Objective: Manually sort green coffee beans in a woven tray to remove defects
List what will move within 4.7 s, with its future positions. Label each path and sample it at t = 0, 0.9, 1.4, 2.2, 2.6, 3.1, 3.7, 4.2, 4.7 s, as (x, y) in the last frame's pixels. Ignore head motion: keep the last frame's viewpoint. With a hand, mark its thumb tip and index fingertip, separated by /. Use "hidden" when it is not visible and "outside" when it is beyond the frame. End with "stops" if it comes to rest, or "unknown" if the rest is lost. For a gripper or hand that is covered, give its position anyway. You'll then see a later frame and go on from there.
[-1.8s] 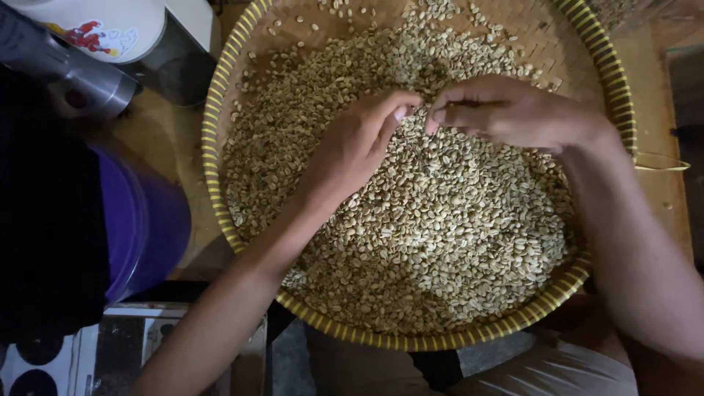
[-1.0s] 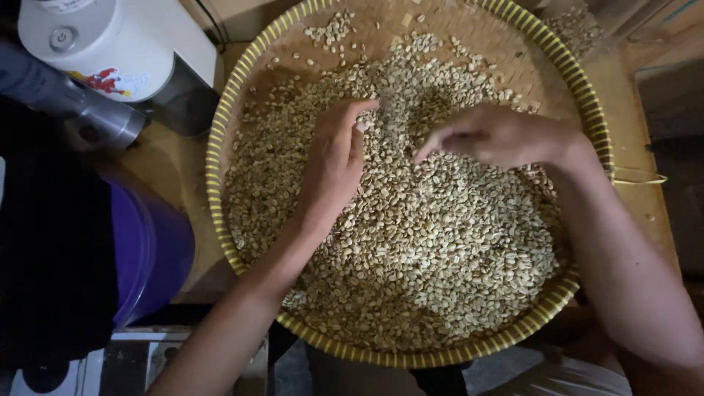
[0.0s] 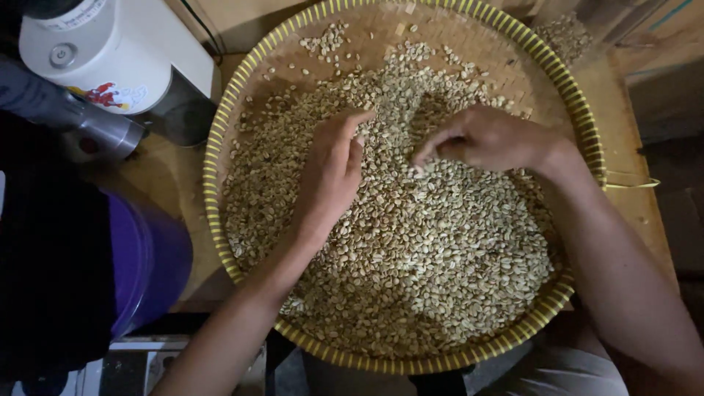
left hand: (357, 145)/(371, 113) (366, 151)/(367, 132) (342, 149)/(346, 126) (362, 155)/(371, 145) (363, 152)/(369, 142) (358, 152)/(366, 144) (368, 158)/(378, 152) (375, 151)/(374, 149) (382, 146)/(376, 142)
right hand: (437, 157)/(419, 162) (429, 142)/(403, 125) (389, 139)/(378, 126) (407, 107)/(416, 122) (378, 155)/(376, 147) (386, 154)/(380, 149) (413, 111)/(422, 131) (410, 118)/(409, 143) (397, 137)/(401, 160)

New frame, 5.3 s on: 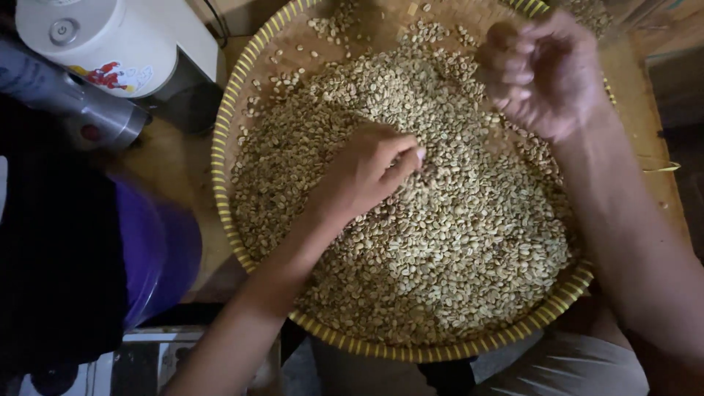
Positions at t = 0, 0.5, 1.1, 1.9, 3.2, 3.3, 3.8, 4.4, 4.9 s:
left hand: (423, 152)/(413, 166) (430, 165)/(417, 168) (420, 164)/(422, 153) (426, 131)/(432, 124) (435, 139)/(444, 132) (429, 134)/(442, 126) (429, 142)/(446, 124) (430, 144)/(443, 131) (430, 145)/(442, 133)
right hand: (523, 37)/(534, 54) outside/(574, 37) (493, 135)/(460, 118) (502, 130)/(481, 106) (491, 141)/(475, 149) (496, 125)/(487, 126) (505, 126)/(485, 118) (472, 133)/(460, 126) (468, 140)/(457, 132)

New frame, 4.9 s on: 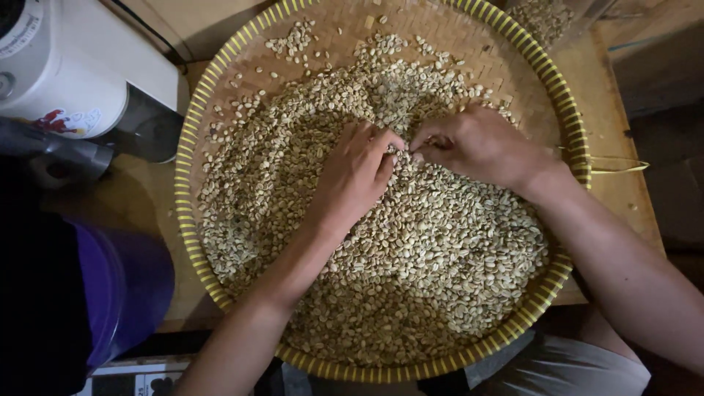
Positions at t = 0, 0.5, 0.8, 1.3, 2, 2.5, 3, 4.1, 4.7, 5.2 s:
left hand: (388, 161)/(396, 149) (387, 162)/(396, 148) (387, 161)/(395, 147) (389, 161)/(395, 146) (412, 162)/(395, 151) (408, 168)/(404, 156) (390, 162)/(408, 147) (392, 169)/(418, 156) (385, 161)/(403, 151) (384, 165)/(403, 156)
right hand: (421, 155)/(410, 148) (415, 171)/(405, 143) (419, 174)/(418, 161) (423, 161)/(424, 154) (478, 87)/(501, 107) (448, 169)/(431, 167) (464, 102)/(440, 106) (453, 113)/(437, 111) (449, 153)/(433, 157) (445, 148)/(440, 128)

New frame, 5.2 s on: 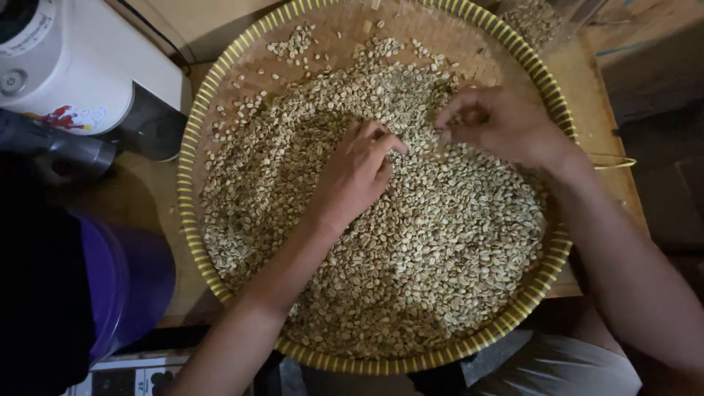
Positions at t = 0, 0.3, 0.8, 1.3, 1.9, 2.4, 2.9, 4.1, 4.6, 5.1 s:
left hand: (381, 165)/(399, 156) (382, 166)/(397, 156) (380, 170)/(397, 159) (380, 169)/(400, 156) (381, 170)/(401, 158) (379, 169)/(400, 157) (380, 169)/(399, 156) (380, 167)/(400, 158) (407, 170)/(431, 136) (398, 160)/(409, 145)
right hand: (439, 148)/(434, 129) (434, 151)/(424, 140) (438, 148)/(429, 126) (455, 130)/(436, 113) (462, 141)/(439, 118) (463, 162)/(442, 148) (451, 167)/(439, 147) (443, 149)/(435, 138) (489, 88)/(506, 98) (463, 110)/(450, 119)

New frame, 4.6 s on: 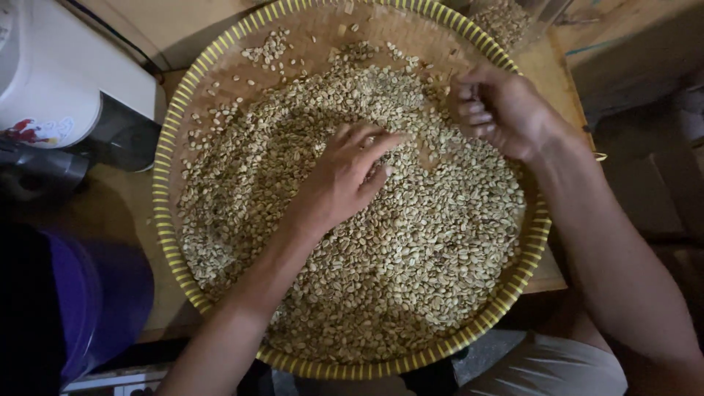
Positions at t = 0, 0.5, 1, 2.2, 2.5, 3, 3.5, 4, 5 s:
left hand: (383, 169)/(405, 134) (374, 159)/(384, 143) (370, 164)/(382, 154) (370, 164)/(380, 155) (368, 162)/(384, 147) (373, 162)/(386, 142) stops
right hand: (459, 84)/(476, 94) (436, 107)/(424, 116) (416, 155)/(409, 148) (424, 169)/(409, 157) (430, 132)/(414, 118) (443, 117)/(422, 105) (431, 121)/(424, 113) (436, 123)/(421, 87) (455, 86)/(457, 84)

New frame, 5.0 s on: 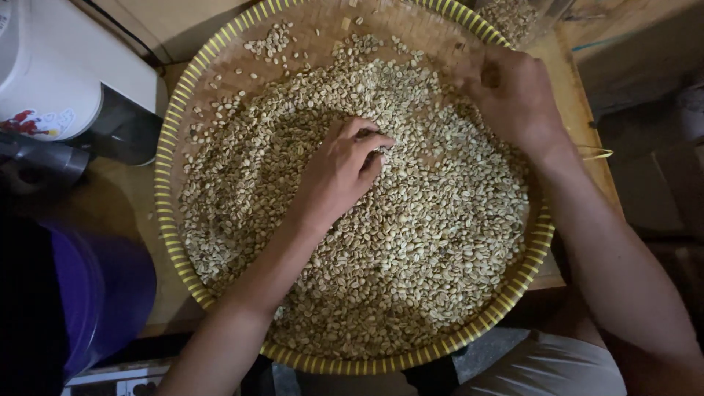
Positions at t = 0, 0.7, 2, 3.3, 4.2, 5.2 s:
left hand: (380, 160)/(390, 141) (379, 164)/(391, 146) (380, 161)/(390, 146) (385, 168)/(395, 152) (386, 168)/(395, 153) (407, 199)/(415, 184)
right hand: (462, 82)/(464, 80) (447, 143)/(438, 126) (423, 148)/(415, 137) (434, 132)/(427, 121) (424, 145)/(430, 132) (442, 111)/(432, 123)

